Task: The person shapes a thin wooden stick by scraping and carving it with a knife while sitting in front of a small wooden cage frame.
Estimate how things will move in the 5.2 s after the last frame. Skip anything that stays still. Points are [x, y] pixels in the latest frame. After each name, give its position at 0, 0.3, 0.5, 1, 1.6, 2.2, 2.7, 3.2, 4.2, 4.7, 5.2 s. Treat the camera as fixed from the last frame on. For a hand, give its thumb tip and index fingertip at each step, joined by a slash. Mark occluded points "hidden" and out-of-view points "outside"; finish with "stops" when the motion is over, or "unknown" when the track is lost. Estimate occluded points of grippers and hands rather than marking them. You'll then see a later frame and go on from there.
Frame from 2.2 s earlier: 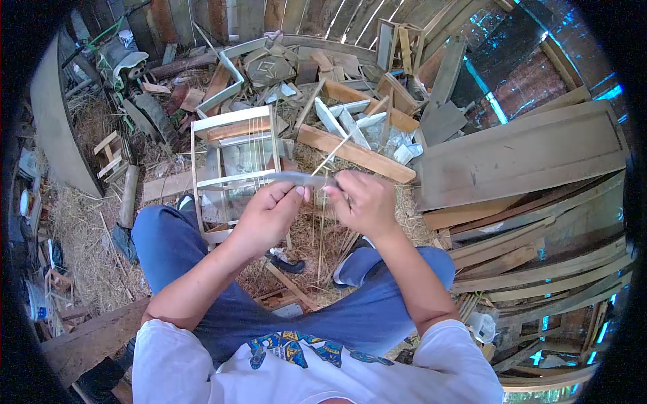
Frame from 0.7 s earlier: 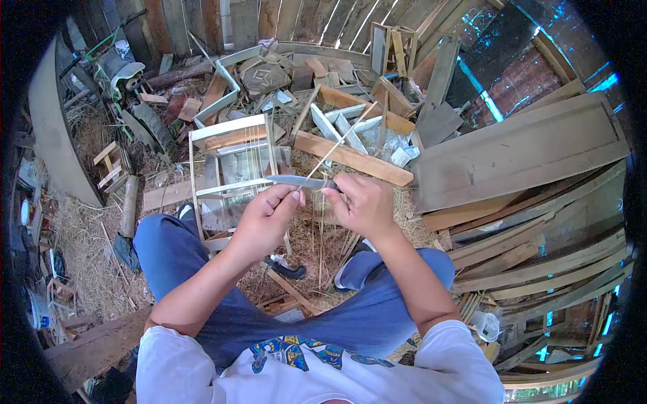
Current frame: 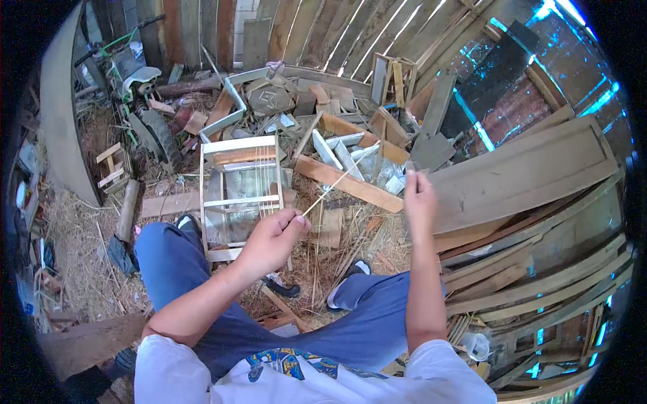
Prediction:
knife with dark handle: [410, 169] [336, 189] [316, 209] [352, 174] [325, 191] [328, 194] [411, 163] [335, 193] [418, 158] [365, 171] [347, 196]
thin wooden stick: [338, 181] [338, 178] [345, 171] [334, 182] [338, 170] [343, 169] [344, 175] [348, 171] [351, 181] [353, 193] [354, 181]
left hand: [302, 217]/[309, 228] [307, 213]/[315, 222] [307, 215]/[312, 222] [305, 213]/[309, 219] [306, 210]/[312, 217] [310, 210]/[315, 217] [305, 216]/[309, 223] [311, 214]/[316, 222] [312, 220]/[317, 226] [325, 226]/[327, 235] [325, 215]/[328, 224]
right hand: [411, 172]/[411, 178] [347, 197]/[354, 201] [326, 218]/[339, 219] [363, 183]/[367, 187] [339, 199]/[345, 201] [340, 203]/[350, 204] [412, 166]/[411, 174] [344, 203]/[350, 204] [414, 165]/[409, 172] [352, 191]/[351, 195] [347, 199]/[349, 202]

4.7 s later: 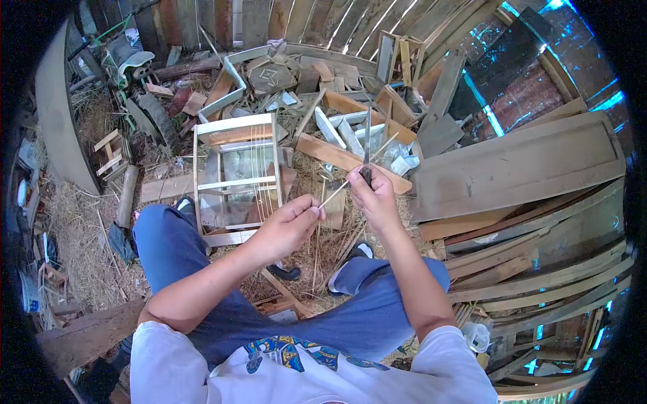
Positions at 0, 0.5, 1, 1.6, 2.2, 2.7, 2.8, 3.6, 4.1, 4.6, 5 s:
knife with dark handle: [367, 151] [347, 178] [314, 194] [325, 180] [414, 141] [407, 149] [410, 144] [378, 163] [352, 149] [340, 152] [319, 158]
thin wooden stick: [354, 175] [354, 162] [346, 151] [340, 153] [342, 177] [363, 188] [367, 189] [351, 168] [329, 169] [315, 170] [311, 169]
left hand: [321, 211]/[324, 221] [322, 199]/[325, 209] [311, 198]/[319, 205] [307, 197]/[314, 204] [313, 210]/[315, 219] [326, 225]/[328, 235] [333, 229]/[333, 240] [333, 187]/[337, 195] [319, 180]/[320, 193] [302, 184]/[305, 193] [295, 189]/[300, 198]
right hand: [352, 173]/[352, 178] [346, 182]/[350, 185] [324, 201]/[335, 201] [335, 191]/[347, 194] [410, 145]/[406, 157] [397, 157]/[393, 165] [399, 156]/[395, 164] [375, 168]/[380, 167] [358, 170]/[354, 177] [346, 168]/[344, 179] [329, 173]/[332, 181]

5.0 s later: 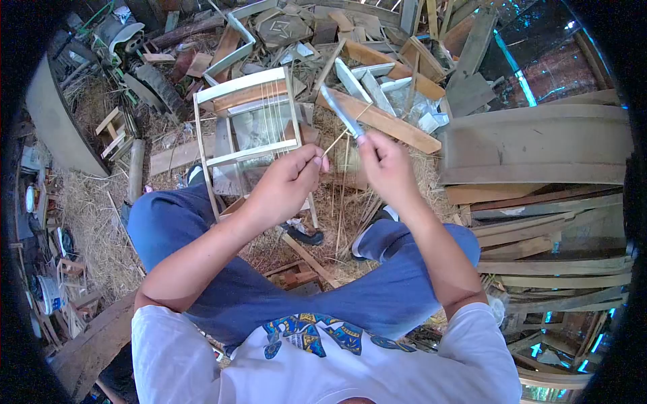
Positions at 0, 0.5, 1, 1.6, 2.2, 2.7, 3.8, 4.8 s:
knife with dark handle: [350, 122] [363, 108] [362, 113] [337, 130] [394, 106] [442, 94] [373, 111] [366, 115]
thin wooden stick: [341, 136] [348, 130] [346, 131] [347, 121] [360, 145] [377, 158] [370, 132] [360, 134]
left hand: [322, 162]/[328, 172] [326, 162]/[331, 170] [323, 158]/[329, 169] [324, 154]/[330, 165] [339, 167]/[341, 175] [340, 176]/[367, 184] [340, 163]/[338, 186] [333, 163]/[335, 181]
right hand: [363, 140]/[365, 149] [370, 134]/[372, 146] [369, 133]/[374, 146] [356, 142]/[363, 151] [378, 127]/[369, 131] [422, 120]/[413, 123] [376, 138]/[380, 151] [372, 135]/[380, 152]

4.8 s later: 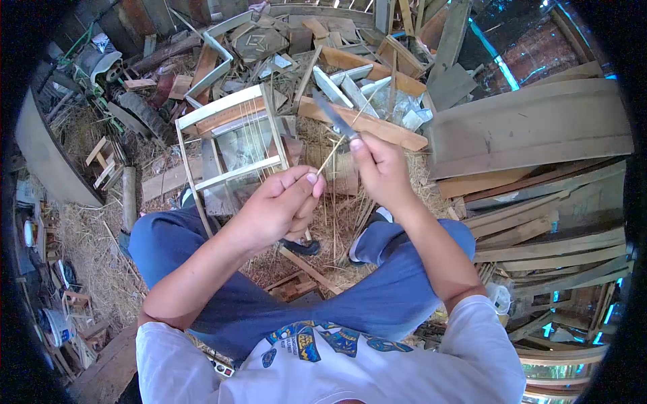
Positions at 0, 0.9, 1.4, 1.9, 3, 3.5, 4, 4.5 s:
knife with dark handle: [343, 125] [347, 123] [358, 116] [348, 125] [329, 132] [311, 151] [308, 152] [328, 134]
thin wooden stick: [337, 146] [340, 135] [347, 132] [341, 135] [334, 139] [334, 131] stops
left hand: [314, 178]/[317, 195] [314, 173]/[317, 194] [316, 172]/[322, 189] [312, 173]/[316, 188] [311, 169]/[315, 186] [308, 167]/[311, 180] [311, 171]/[314, 184] [313, 167]/[318, 184]
right hand: [350, 145]/[360, 160] [357, 142]/[365, 156] [369, 136]/[377, 157] [359, 142]/[366, 156] [343, 148]/[347, 161] [330, 165]/[338, 175] [324, 171]/[331, 177] [339, 152]/[345, 166]

